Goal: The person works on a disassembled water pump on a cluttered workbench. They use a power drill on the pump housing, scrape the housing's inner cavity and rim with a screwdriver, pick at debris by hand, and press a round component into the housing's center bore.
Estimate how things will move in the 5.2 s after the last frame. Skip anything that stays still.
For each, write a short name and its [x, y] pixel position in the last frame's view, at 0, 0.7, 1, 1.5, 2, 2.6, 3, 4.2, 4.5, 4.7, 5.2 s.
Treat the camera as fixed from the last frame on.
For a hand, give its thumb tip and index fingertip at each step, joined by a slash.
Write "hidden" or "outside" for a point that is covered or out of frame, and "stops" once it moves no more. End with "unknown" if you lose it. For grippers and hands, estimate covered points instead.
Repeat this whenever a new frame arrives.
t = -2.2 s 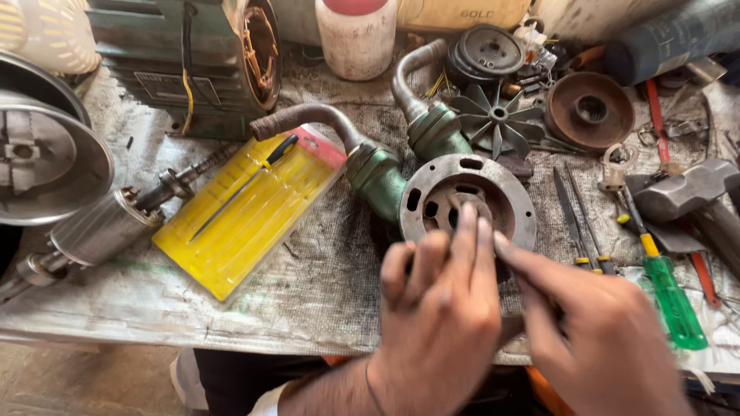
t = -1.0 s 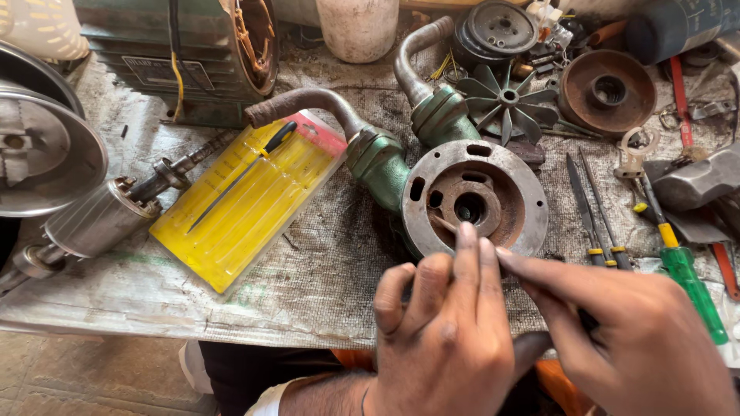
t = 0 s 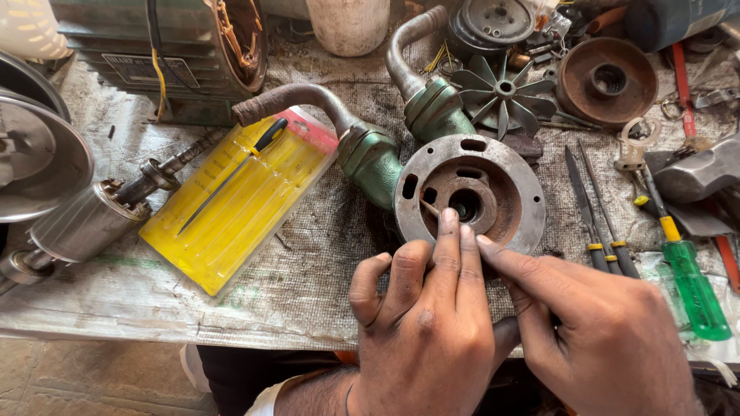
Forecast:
thin metal file with black and yellow handle: [478, 243] [480, 232] [477, 239] [482, 245] [506, 247] [506, 229] [502, 236] [495, 239] [498, 236] [503, 228] [505, 236]
left hand: [514, 289]/[456, 225] [528, 297]/[461, 216] [522, 312]/[460, 226] [539, 314]/[459, 228] [553, 327]/[481, 231] [510, 282]/[488, 206] [521, 292]/[488, 212] [525, 333]/[480, 220] [525, 346]/[485, 220] [527, 332]/[489, 212] [526, 350]/[491, 216]
right hand: [522, 290]/[495, 243] [519, 277]/[497, 233] [519, 285]/[494, 237] [521, 290]/[495, 243] [547, 284]/[521, 244] [544, 272]/[523, 226] [539, 282]/[518, 237] [530, 293]/[511, 245] [529, 289]/[512, 243] [529, 282]/[512, 233] [537, 287]/[519, 239]

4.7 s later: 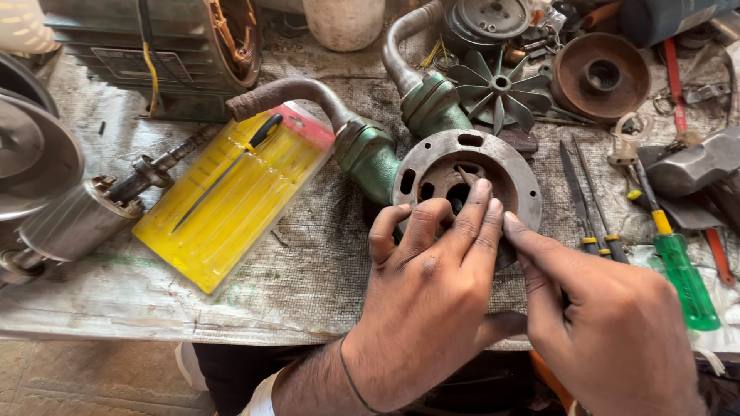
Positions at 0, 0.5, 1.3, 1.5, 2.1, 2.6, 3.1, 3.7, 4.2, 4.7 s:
thin metal file with black and yellow handle: [504, 222] [507, 230] [528, 231] [529, 233] [526, 231] [526, 230] [525, 231] [527, 230] [544, 241] [570, 233]
left hand: [529, 325]/[491, 205] [528, 343]/[494, 209] [538, 346]/[516, 218] [534, 352]/[516, 217] [540, 347]/[514, 214] [540, 350]/[515, 217] [534, 346]/[516, 218] [545, 351]/[517, 217] [552, 327]/[520, 226] [570, 334]/[558, 244]
right hand: [530, 275]/[513, 226] [538, 280]/[520, 232] [554, 287]/[541, 244] [555, 291]/[541, 246] [553, 291]/[539, 242] [552, 282]/[536, 235] [553, 292]/[535, 240] [554, 286]/[541, 239] [588, 292]/[563, 234] [611, 292]/[574, 237]

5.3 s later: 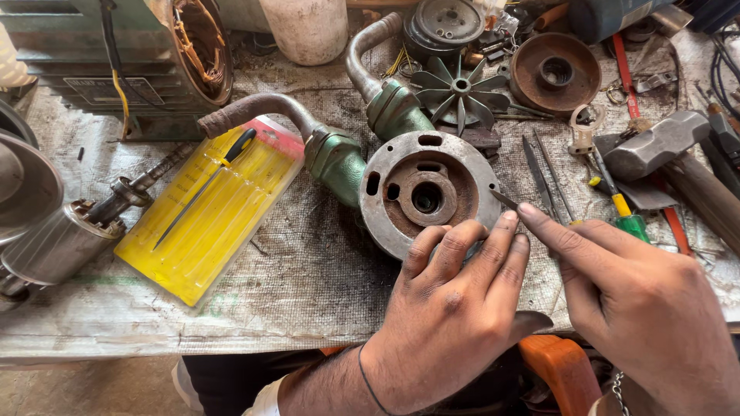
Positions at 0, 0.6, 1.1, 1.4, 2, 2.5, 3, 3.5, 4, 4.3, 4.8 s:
thin metal file with black and yellow handle: [525, 214] [529, 224] [524, 225] [524, 225] [521, 218] [526, 219] [522, 222] [526, 221] [524, 219] [523, 224] [519, 233]
left hand: [539, 322]/[520, 235] [503, 279]/[517, 228] [500, 283]/[507, 232] [503, 290]/[513, 235] [499, 271]/[506, 224] [505, 280]/[511, 229] [549, 341]/[516, 229] [546, 352]/[519, 232] [547, 352]/[520, 232] [549, 358]/[518, 233] [554, 352]/[512, 240]
right hand: [572, 263]/[532, 212] [578, 253]/[533, 211] [574, 266]/[535, 220] [577, 262]/[540, 216] [560, 255]/[531, 209] [565, 259]/[539, 214] [553, 266]/[529, 220] [557, 262]/[532, 215] [558, 263]/[532, 215] [556, 258]/[531, 219] [554, 264]/[530, 224]

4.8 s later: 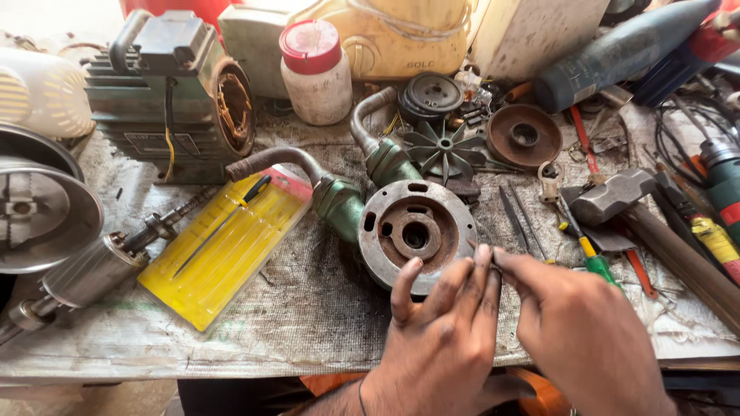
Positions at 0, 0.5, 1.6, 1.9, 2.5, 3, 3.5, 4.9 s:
left hand: [530, 369]/[486, 265] [519, 366]/[466, 307] [517, 345]/[471, 301] [489, 316]/[474, 302] [521, 362]/[470, 305] [531, 379]/[469, 313] [524, 383]/[472, 306] outside/[464, 278]
right hand: [527, 289]/[505, 255] [529, 287]/[507, 256] [529, 275]/[508, 251] [526, 270]/[508, 244] [526, 274]/[506, 247] [523, 272]/[504, 246] [523, 270]/[500, 239] [514, 271]/[492, 241]

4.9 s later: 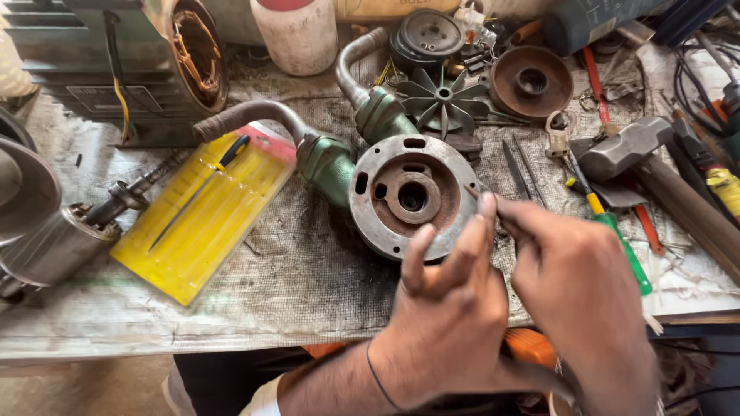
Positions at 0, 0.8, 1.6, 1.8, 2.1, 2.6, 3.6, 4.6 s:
thin metal file with black and yellow handle: [498, 213] [496, 216] [499, 208] [482, 239] [486, 239] [475, 237] [490, 246] [490, 234]
left hand: [563, 389]/[471, 243] [562, 410]/[474, 243] [427, 275]/[409, 238] [426, 272]/[410, 239] [425, 271]/[409, 240] [424, 277]/[408, 246] [471, 311]/[479, 237] [509, 306]/[496, 235]
right hand: [526, 234]/[502, 202] [519, 227]/[494, 196] [531, 226]/[504, 184] [526, 263]/[477, 214] [532, 279]/[485, 231] [508, 266]/[456, 221] [537, 278]/[517, 247] [518, 267]/[522, 262]

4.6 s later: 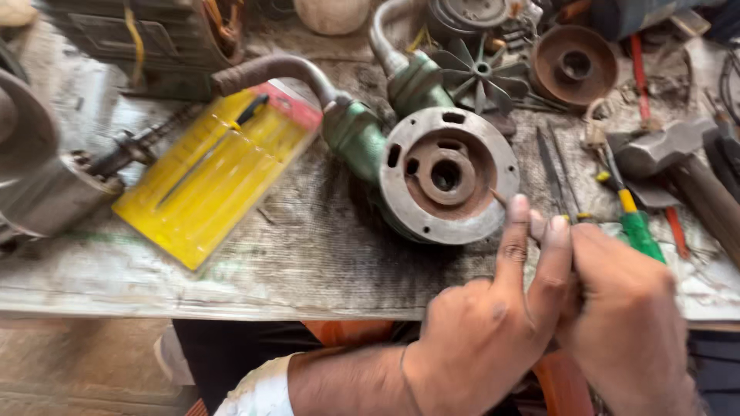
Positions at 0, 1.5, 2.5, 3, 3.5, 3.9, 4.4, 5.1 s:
thin metal file with black and yellow handle: [534, 225] [535, 228] [540, 194] [539, 215] [522, 201] [570, 223] [539, 221] [516, 239]
left hand: [548, 302]/[549, 227] [544, 278]/[544, 206] [453, 252]/[413, 146] [455, 246]/[442, 200] [459, 243]/[437, 209] [458, 247]/[437, 212] [459, 245]/[436, 208] [447, 247]/[426, 164]
right hand: [558, 262]/[563, 257] [556, 257]/[558, 249] [577, 216]/[528, 165] [549, 228]/[541, 199] [537, 219]/[527, 196] [582, 242]/[570, 210] [553, 226]/[541, 211] [556, 240]/[532, 200]

